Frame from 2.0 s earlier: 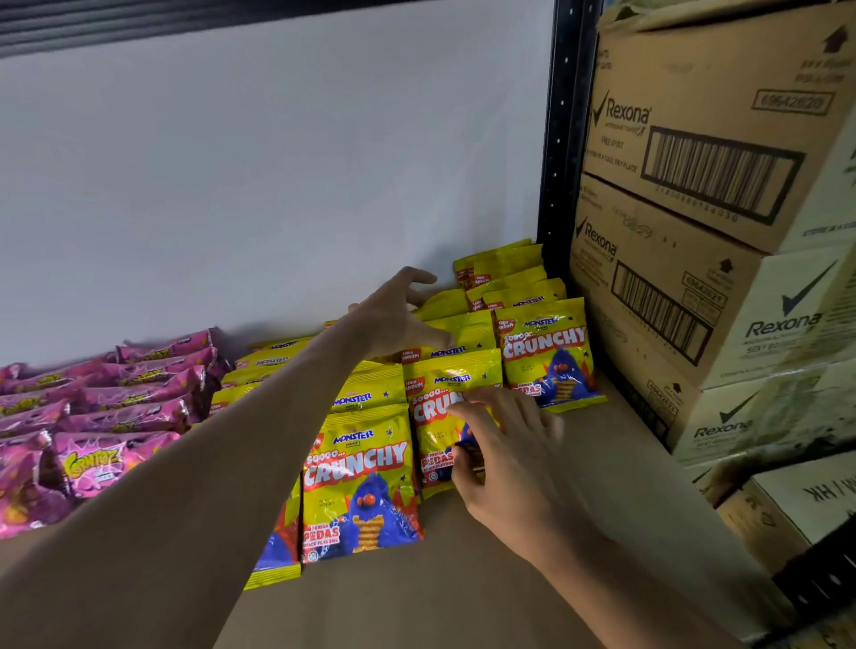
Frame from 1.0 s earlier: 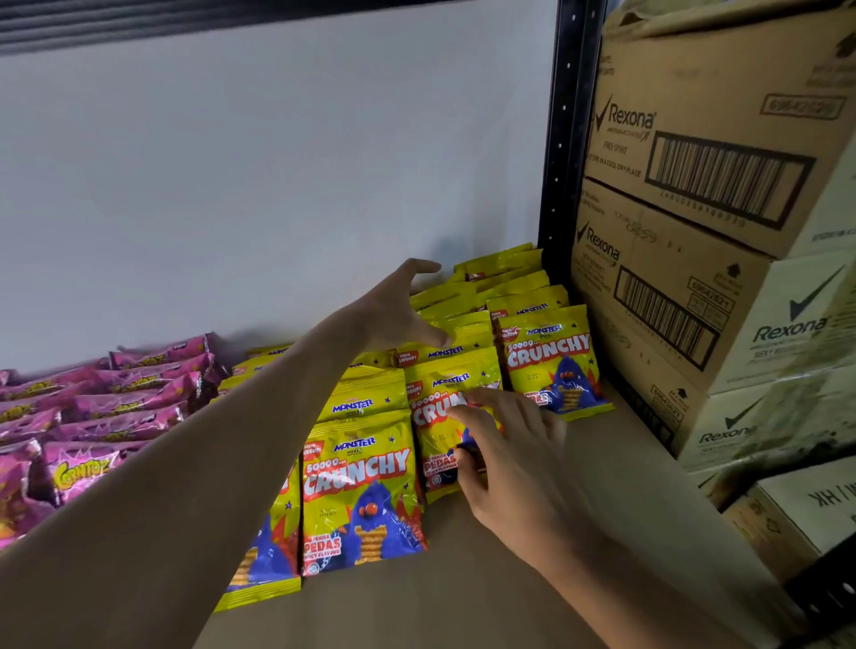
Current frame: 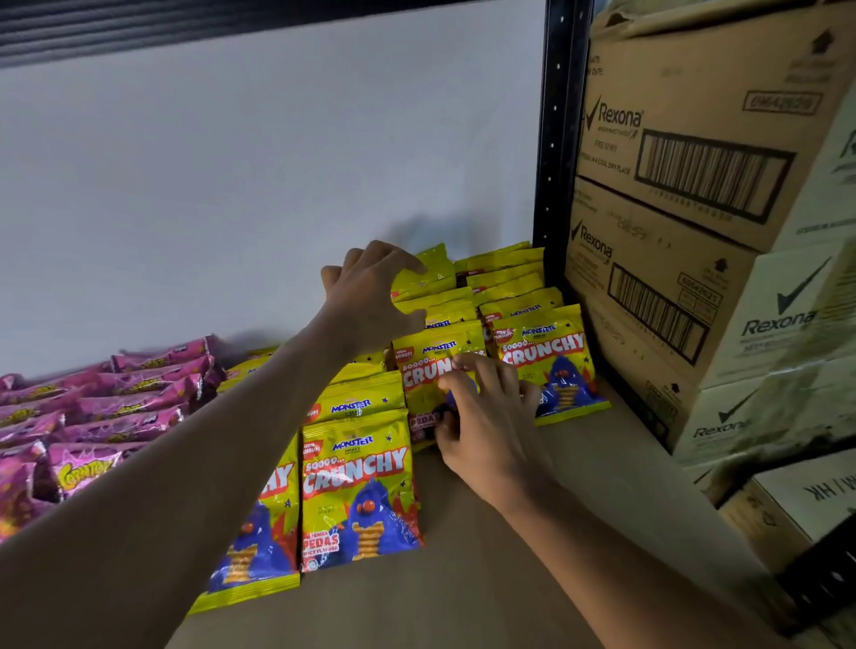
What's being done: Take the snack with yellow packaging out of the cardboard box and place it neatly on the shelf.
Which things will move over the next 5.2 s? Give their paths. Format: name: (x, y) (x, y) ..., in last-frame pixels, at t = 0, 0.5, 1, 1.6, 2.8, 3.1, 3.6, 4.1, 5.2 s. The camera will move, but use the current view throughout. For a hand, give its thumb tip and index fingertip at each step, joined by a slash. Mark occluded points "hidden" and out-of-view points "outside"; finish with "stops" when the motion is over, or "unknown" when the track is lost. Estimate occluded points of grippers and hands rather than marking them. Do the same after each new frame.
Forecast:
row of yellow Crunchy snack packets: (435, 356) (444, 318) (438, 330) (437, 357) (442, 349) stops
left hand: (424, 313)/(422, 266) (514, 383)/(517, 319) (478, 414)/(473, 339) (409, 348)/(394, 299) (438, 317)/(412, 271) (383, 288)/(379, 273) (400, 300)/(395, 275) (404, 305)/(380, 274) (390, 310)/(371, 271)
right hand: (441, 423)/(447, 388) (523, 412)/(548, 368) (526, 411)/(537, 367) (444, 429)/(443, 388) (436, 423)/(434, 378) (436, 425)/(434, 380) (436, 429)/(433, 380) (440, 425)/(436, 377) (437, 423)/(441, 378)

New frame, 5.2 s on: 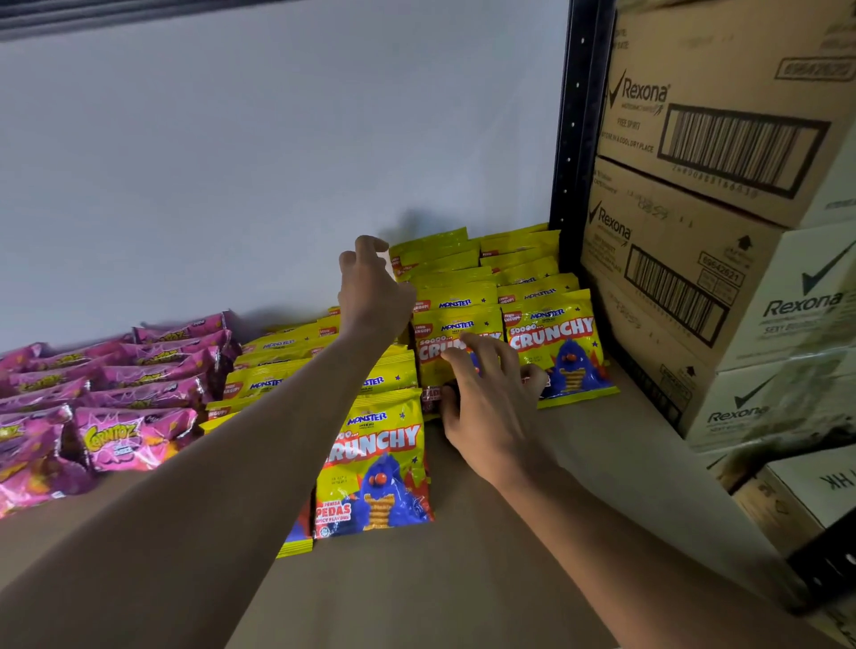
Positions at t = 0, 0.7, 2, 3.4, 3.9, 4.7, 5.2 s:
row of yellow Crunchy snack packets: (373, 444) (359, 431) (372, 401) (371, 401) (370, 398) (363, 371) (358, 370)
left hand: (404, 289)/(386, 249) (321, 397)/(325, 373) (374, 383)/(366, 307) (403, 354)/(377, 299) (389, 312)/(366, 278) (374, 289)/(379, 254) (366, 297)/(372, 271)
right hand: (448, 401)/(453, 357) (360, 520)/(362, 462) (360, 489)/(354, 430) (351, 475)/(353, 423) (356, 475)/(355, 420) (360, 440)/(358, 397) (362, 431)/(357, 396)

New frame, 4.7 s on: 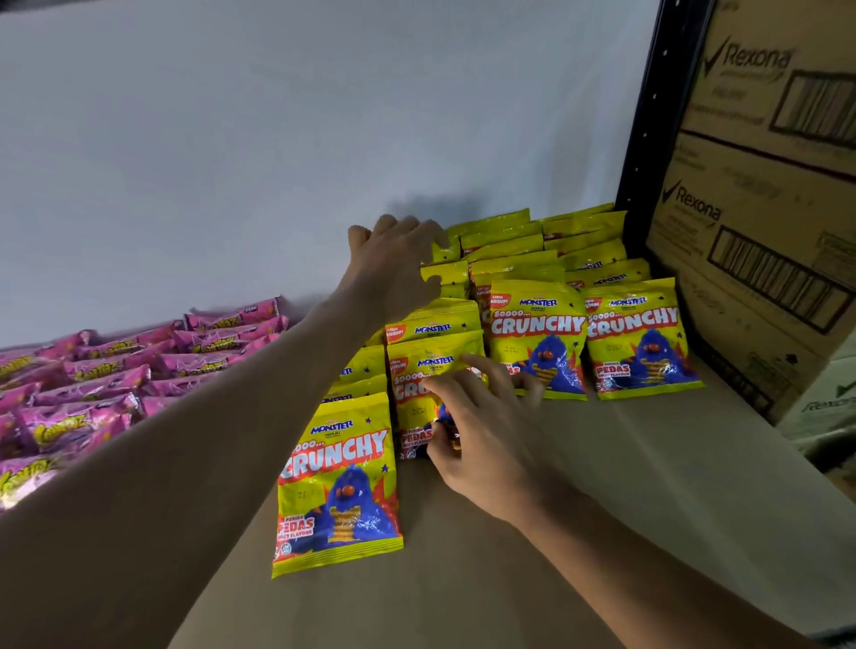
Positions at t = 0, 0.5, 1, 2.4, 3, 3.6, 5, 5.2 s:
row of yellow Crunchy snack packets: (336, 452) (336, 452) (336, 452) (336, 452) (336, 452) (321, 443) (331, 402) (330, 401)
left hand: (439, 273)/(443, 237) (429, 282)/(435, 254) (440, 297)/(438, 262) (570, 364)/(561, 285) (481, 364)/(472, 304) (266, 430)/(269, 385) (336, 367)/(339, 296) (340, 368)/(343, 306)
right hand: (437, 429)/(432, 385) (437, 420)/(431, 384) (440, 419)/(434, 382) (587, 379)/(611, 338) (594, 393)/(612, 349) (287, 541)/(297, 476) (296, 500)/(299, 438) (299, 499)/(298, 436)

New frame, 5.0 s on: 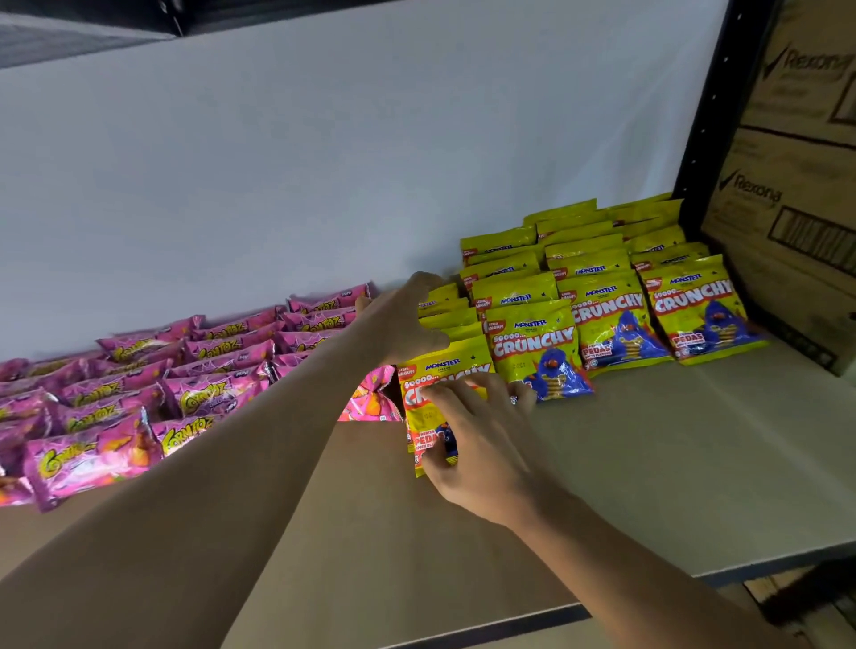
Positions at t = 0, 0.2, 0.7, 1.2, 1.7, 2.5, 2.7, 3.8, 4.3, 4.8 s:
row of yellow Crunchy snack packets: (445, 367) (444, 366) (436, 352) (436, 346) (435, 344) (436, 343) (436, 342) (434, 324) (440, 340) (440, 340)
left hand: (443, 338)/(440, 277) (448, 339)/(443, 285) (444, 317)/(438, 278) (440, 310)/(434, 268) (448, 299)/(442, 265) (443, 294)/(448, 277) (441, 295)/(445, 278) (431, 287)/(433, 240) (466, 387)/(441, 347) (471, 461)/(447, 423)
right hand: (433, 446)/(428, 395) (434, 446)/(427, 393) (430, 427)/(422, 378) (423, 420)/(418, 370) (422, 414)/(419, 366) (421, 415)/(420, 367) (421, 416)/(420, 366) (429, 394)/(425, 356) (474, 433)/(473, 389) (486, 427)/(495, 383)

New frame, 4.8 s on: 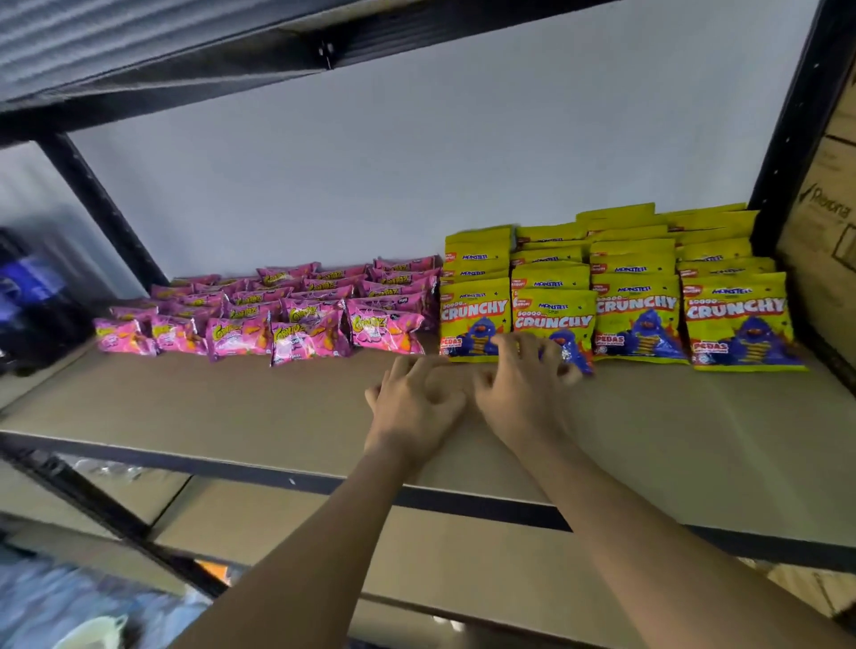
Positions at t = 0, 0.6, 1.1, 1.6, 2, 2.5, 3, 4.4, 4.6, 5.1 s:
left hand: (457, 390)/(450, 361) (432, 384)/(436, 378) (355, 361)/(356, 326) (362, 364)/(367, 331) (362, 363)/(371, 333) (350, 367)/(361, 334) (236, 353)/(241, 333) (241, 350)/(239, 334) (242, 348)/(241, 332) (204, 353)/(205, 341)
right hand: (481, 373)/(499, 342) (470, 379)/(479, 365) (386, 346)/(401, 315) (397, 346)/(401, 308) (396, 322)/(404, 297) (377, 330)/(383, 309) (296, 355)/(298, 324) (306, 346)/(310, 334) (307, 346)/(308, 331) (287, 350)/(288, 339)

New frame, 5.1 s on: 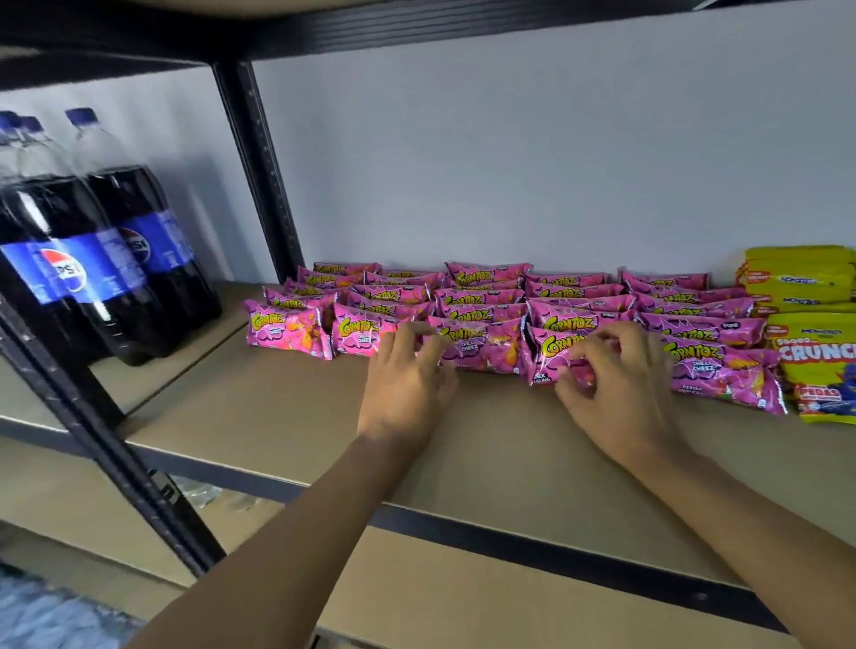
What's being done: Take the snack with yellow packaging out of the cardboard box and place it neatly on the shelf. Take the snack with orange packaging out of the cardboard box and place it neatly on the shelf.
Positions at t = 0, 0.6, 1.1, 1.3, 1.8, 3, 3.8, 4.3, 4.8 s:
left hand: (442, 365)/(441, 347) (384, 365)/(389, 344) (391, 364)/(399, 338) (386, 367)/(397, 344) (291, 341)/(284, 312) (333, 370)/(332, 357) outside outside outside
right hand: (569, 375)/(576, 360) (478, 375)/(461, 349) (477, 376)/(461, 349) (463, 368)/(460, 348) (374, 355)/(361, 337) (402, 360)/(405, 353) outside outside outside

